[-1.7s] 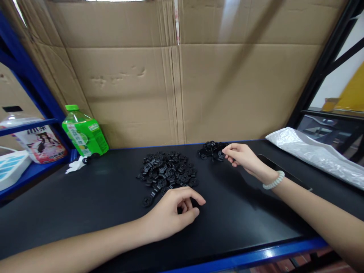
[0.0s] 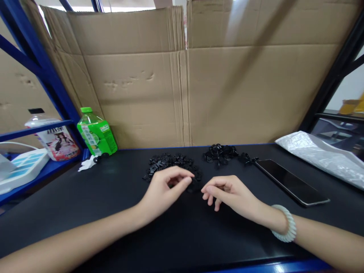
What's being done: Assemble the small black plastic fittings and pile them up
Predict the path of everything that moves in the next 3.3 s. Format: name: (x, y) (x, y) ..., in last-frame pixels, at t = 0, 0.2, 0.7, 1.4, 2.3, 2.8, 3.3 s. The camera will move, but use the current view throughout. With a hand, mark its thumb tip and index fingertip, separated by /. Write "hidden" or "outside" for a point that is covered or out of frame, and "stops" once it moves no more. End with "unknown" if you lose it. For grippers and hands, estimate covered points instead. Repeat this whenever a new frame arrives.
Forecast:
black plastic ring fitting: (183, 180) (166, 162) hidden hidden hidden hidden hidden
black plastic disc fitting: (181, 181) (164, 163) hidden hidden hidden hidden hidden
black plastic ring fitting: hidden hidden (228, 156) (207, 185) (201, 201) (198, 203) (198, 198)
black plastic disc fitting: hidden hidden (194, 220) (186, 201) (198, 204) (197, 206) (197, 201)
left hand: (191, 179)/(194, 179) (173, 158)/(176, 156) (203, 224)/(216, 215) (199, 200)/(198, 175) (196, 203)/(202, 198) (196, 205)/(199, 204) (195, 199)/(197, 198)
right hand: (205, 189)/(203, 196) (207, 185)/(206, 196) (231, 159)/(227, 153) (208, 185)/(209, 182) (198, 201)/(205, 206) (195, 205)/(205, 211) (198, 199)/(201, 202)

